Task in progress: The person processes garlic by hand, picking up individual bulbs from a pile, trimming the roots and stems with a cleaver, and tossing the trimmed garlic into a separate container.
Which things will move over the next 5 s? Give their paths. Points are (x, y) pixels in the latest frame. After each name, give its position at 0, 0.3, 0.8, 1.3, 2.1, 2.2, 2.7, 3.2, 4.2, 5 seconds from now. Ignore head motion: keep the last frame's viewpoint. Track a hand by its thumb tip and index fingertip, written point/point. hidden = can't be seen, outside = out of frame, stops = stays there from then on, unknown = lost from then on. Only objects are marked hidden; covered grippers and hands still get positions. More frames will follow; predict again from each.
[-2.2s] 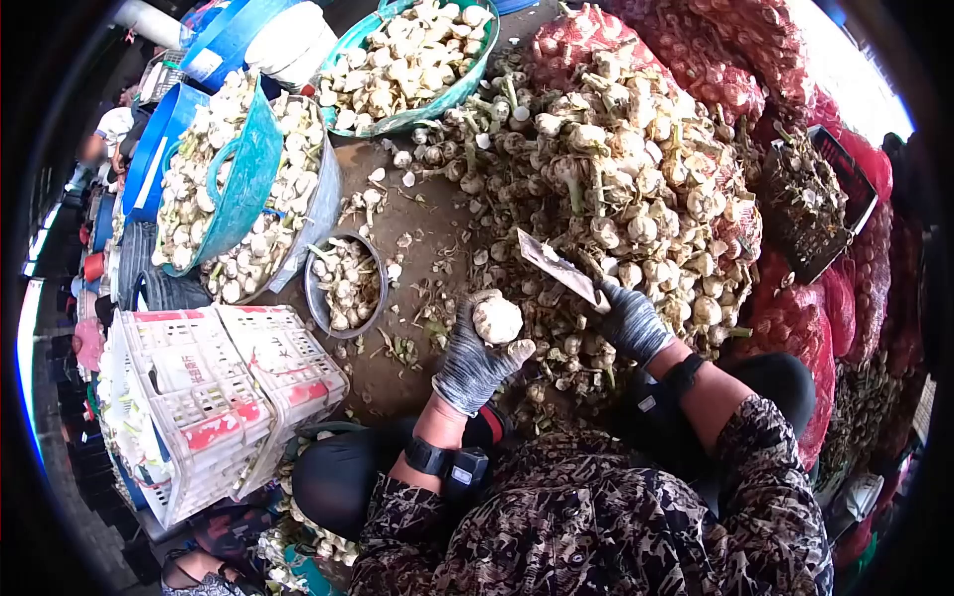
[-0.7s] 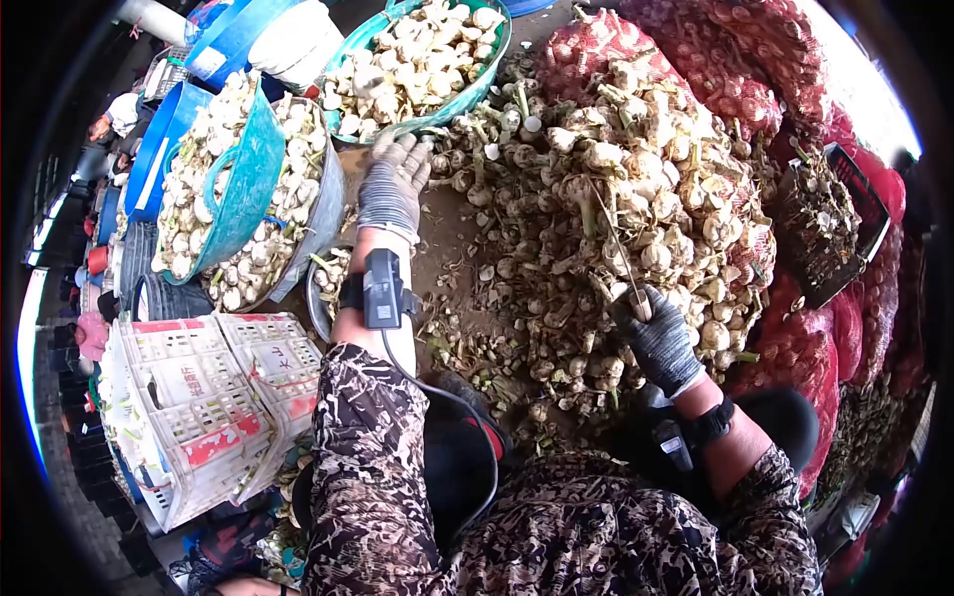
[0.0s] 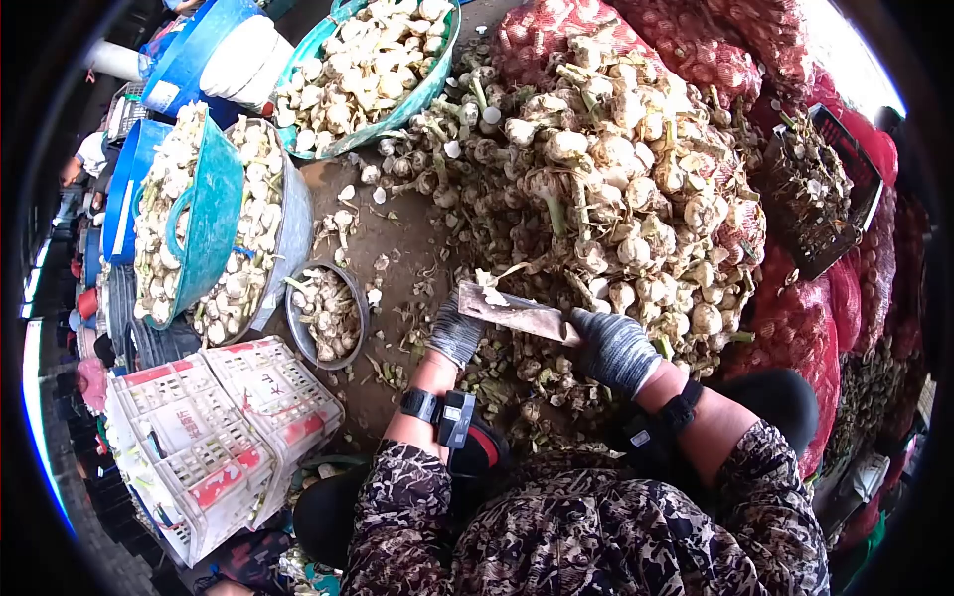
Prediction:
steel cleaver: (514, 313) (542, 307) (568, 273) (510, 411) (555, 310) (547, 321) (517, 345) (556, 301) (538, 305) (500, 418)
garlic bulb with stem: (480, 286) (489, 334) (500, 370) (510, 346) (505, 411) (511, 397) (529, 386) (430, 298) hidden hidden
garlic bulb with stem: hidden hidden hidden hidden hidden hidden hidden hidden (493, 312) (502, 388)
left hand: (475, 280)/(492, 276) (489, 345)/(491, 329) (532, 401)/(499, 342) (526, 379)/(521, 348) (540, 425)/(510, 391) (541, 409)/(513, 378) (518, 377)/(528, 355) (401, 271)/(415, 276) (519, 323)/(523, 283) (524, 417)/(512, 381)
right hand: (566, 344)/(572, 327) (580, 346)/(583, 327) (545, 358)/(546, 359) (585, 424)/(590, 401) (593, 354)/(597, 335) (556, 382)/(561, 365) (553, 411)/(560, 371) (593, 354)/(600, 335) (596, 347)/(601, 320) (574, 403)/(568, 386)

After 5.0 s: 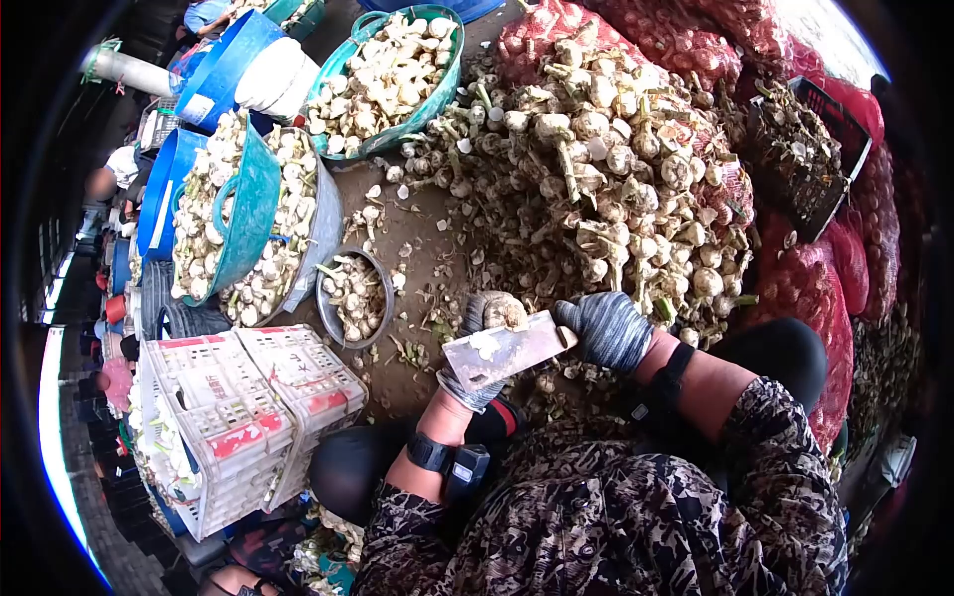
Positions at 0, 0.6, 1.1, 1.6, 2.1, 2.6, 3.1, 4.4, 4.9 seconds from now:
steel cleaver: (504, 350) (501, 245) (495, 321) (615, 194) (686, 116) (568, 199) (495, 316) (505, 315) (518, 349)
garlic bulb with stem: (502, 313) (512, 323) (509, 318) (366, 148) hidden hidden hidden hidden hidden
garlic bulb with stem: hidden hidden hidden hidden (609, 233) (536, 253) (493, 280) (501, 284) (515, 311)
left hand: (523, 342)/(510, 305) (535, 342)/(498, 279) (518, 325)/(513, 300) (327, 158)/(365, 148) (619, 263)/(615, 218) (522, 266)/(535, 264) (481, 307)/(480, 289) (481, 278)/(498, 268) (537, 336)/(523, 301)
right hand: (571, 335)/(565, 319) (516, 325)/(518, 312) (554, 343)/(558, 307) (604, 233)/(609, 225) (655, 177)/(656, 192) (593, 257)/(598, 240) (560, 327)/(554, 302) (566, 326)/(562, 305) (583, 336)/(575, 316)

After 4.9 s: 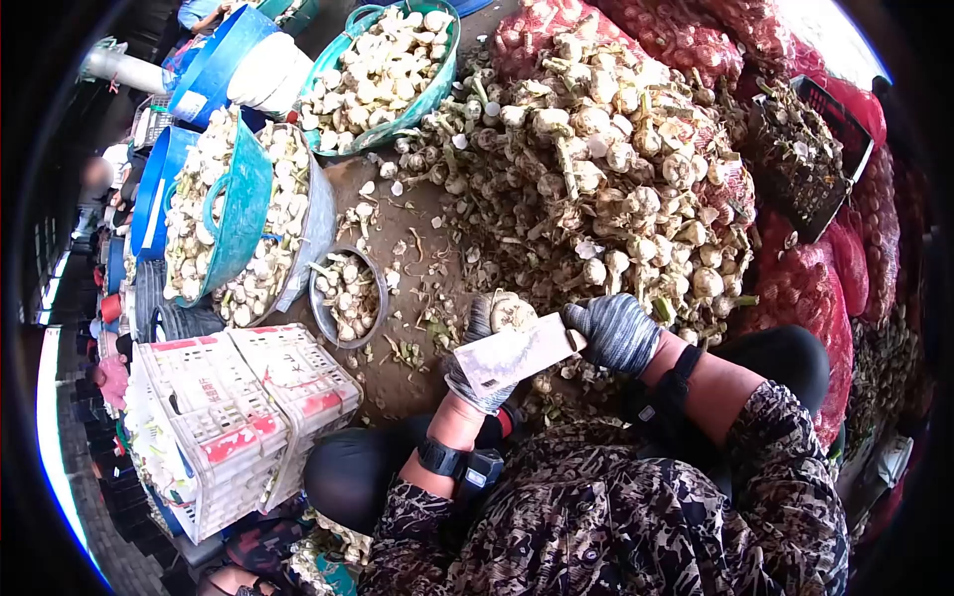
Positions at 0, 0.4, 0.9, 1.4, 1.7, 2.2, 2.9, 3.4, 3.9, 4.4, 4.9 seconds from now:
steel cleaver: (514, 353) (510, 248) (495, 324) (543, 233) (579, 174) (536, 220) (498, 359) (523, 243) (478, 313) (546, 246) (617, 179)
garlic bulb with stem: (511, 314) (515, 325) (511, 341) (337, 126) hidden hidden hidden hidden hidden hidden hidden
garlic bulb with stem: hidden hidden hidden hidden hidden (523, 191) (487, 328) (474, 328) (513, 336) (435, 284) hidden
left hand: (533, 340)/(519, 304) (541, 339)/(494, 285) (513, 324)/(511, 297) (320, 143)/(350, 137) (558, 116)/(533, 134) (511, 205)/(521, 187) (510, 354)/(488, 309) (512, 351)/(465, 296) (511, 313)/(517, 298) (410, 249)/(425, 253) (602, 152)/(568, 134)
right hand: (581, 340)/(573, 320) (531, 326)/(528, 311) (551, 344)/(555, 313) (577, 284)/(583, 265) (597, 242)/(601, 232) (599, 269)/(596, 234) (574, 362)/(559, 329) (540, 304)/(542, 288) (522, 363)/(527, 316) (580, 295)/(590, 280) (604, 226)/(606, 218)

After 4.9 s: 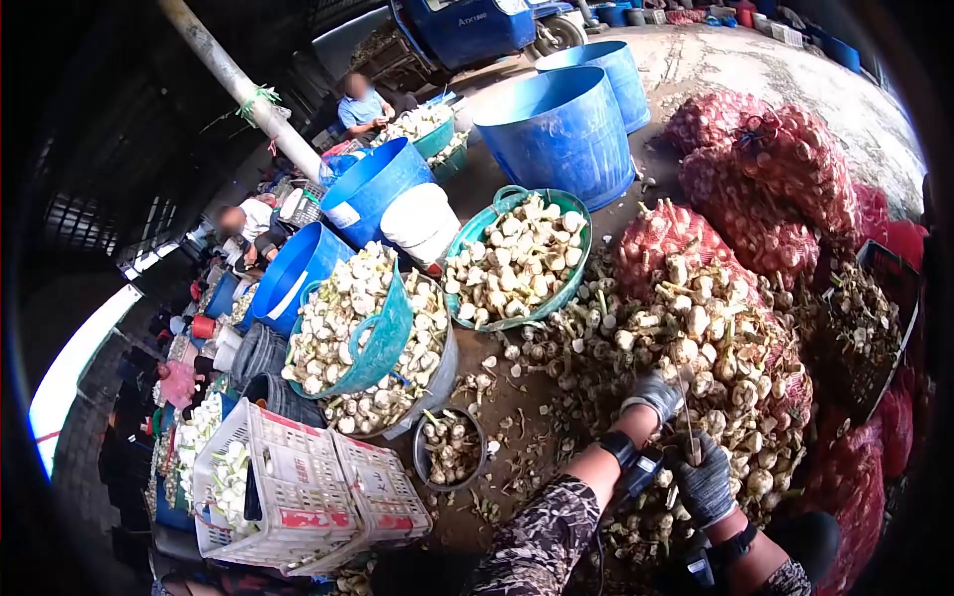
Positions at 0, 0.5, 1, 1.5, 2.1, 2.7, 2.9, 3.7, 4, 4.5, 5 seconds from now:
steel cleaver: (687, 417) (658, 415) (563, 520) (618, 452) (609, 463) (567, 535) (568, 542) (609, 456) (627, 442) (617, 448) (578, 501)
garlic bulb with stem: hidden (614, 443) (577, 496) (576, 491) (591, 503) (588, 506) (588, 510) (553, 472) (486, 295) hidden hidden
left hand: (687, 382)/(664, 361) (611, 438)/(622, 430) (584, 512)/(594, 487) (567, 494)/(585, 483) (604, 522)/(598, 480) (594, 517)/(593, 493) (597, 526)/(596, 504) (567, 470)/(563, 468) (493, 312)/(502, 305) (567, 536)/(581, 523) (582, 498)/(594, 485)
right hand: (670, 452)/(673, 446) (662, 466)/(669, 453) (616, 531)/(615, 512) (611, 501)/(619, 497) (611, 513)/(618, 496) (621, 542)/(618, 527) (626, 538)/(622, 526) (626, 495)/(637, 481) (634, 485)/(641, 469) (627, 491)/(637, 479) (621, 520)/(624, 506)

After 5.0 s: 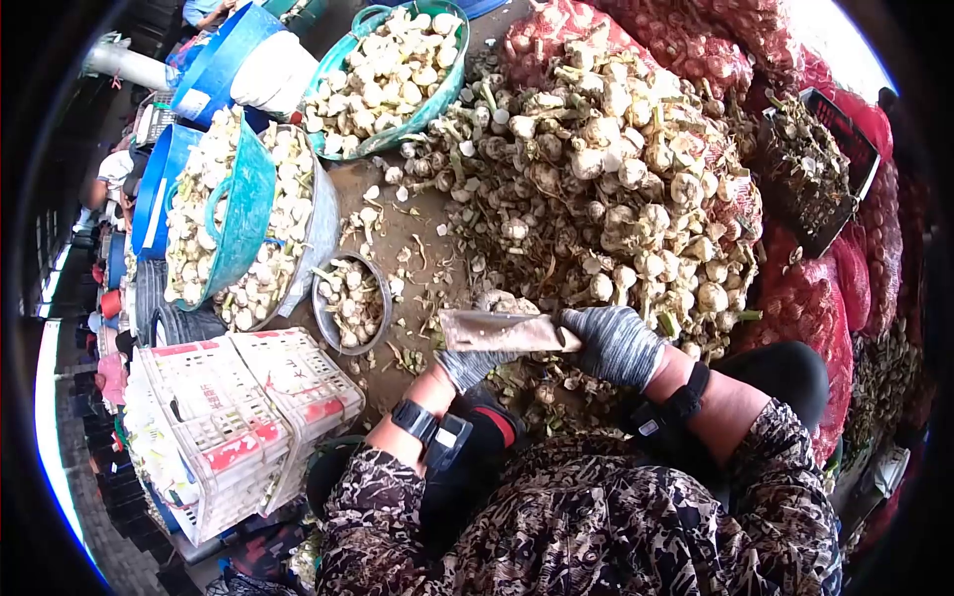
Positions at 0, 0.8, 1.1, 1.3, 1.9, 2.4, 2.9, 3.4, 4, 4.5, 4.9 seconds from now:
steel cleaver: (505, 332) (489, 379) (496, 378) (499, 372) (523, 265) (494, 367) (507, 362) (533, 268) (493, 338) (580, 219) (583, 202)
large garlic bulb: (510, 308) (509, 330) (511, 333) (502, 336) (516, 341) (500, 323) (505, 332) (491, 345) (494, 358) (363, 174) hidden
left hand: (510, 327)/(521, 308) (527, 357)/(518, 322) (537, 358)/(516, 322) (532, 359)/(513, 321) (550, 385)/(498, 299) (529, 352)/(495, 302) (537, 364)/(528, 325) (531, 375)/(482, 321) (502, 343)/(502, 313) (335, 175)/(361, 173) (524, 226)/(494, 224)
right hand: (568, 350)/(566, 330) (566, 384)/(559, 364) (567, 370)/(566, 351) (568, 365)/(566, 341) (531, 349)/(534, 331) (569, 375)/(573, 352) (580, 361)/(572, 342) (549, 332)/(557, 322) (547, 373)/(554, 330) (601, 278)/(607, 274) (595, 265)/(607, 262)

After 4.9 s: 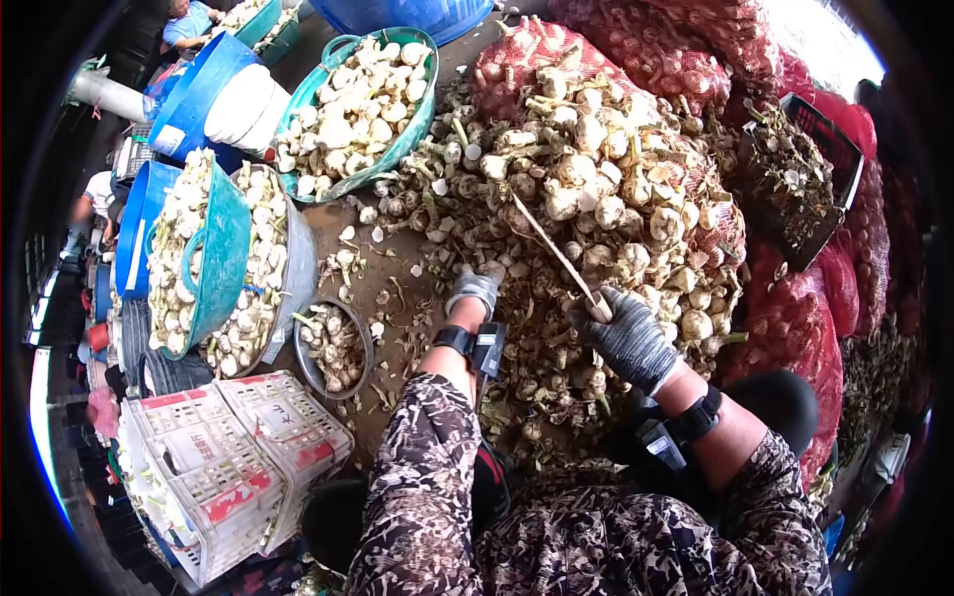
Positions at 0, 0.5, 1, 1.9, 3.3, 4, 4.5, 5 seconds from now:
steel cleaver: (558, 253) (485, 357) (485, 429) (460, 388) (539, 270) (533, 282) (523, 284) (515, 291)
garlic bulb with stem: (492, 271) (483, 318) (484, 404) (488, 410) hidden hidden hidden hidden
small garlic with stalk: hidden hidden hidden hidden hidden (434, 330) (478, 331) (487, 345)
left hand: (501, 268)/(470, 266) (486, 339)/(481, 313) (474, 422)/(502, 393) (500, 389)/(496, 365) (488, 277)/(477, 261) (428, 306)/(432, 298) (487, 334)/(471, 328) (501, 350)/(488, 351)
right hand: (572, 321)/(585, 314) (554, 374)/(552, 353) (554, 423)/(551, 401) (511, 437)/(510, 388) (556, 326)/(562, 321) (550, 335)/(553, 328) (540, 338)/(544, 318) (533, 345)/(536, 323)

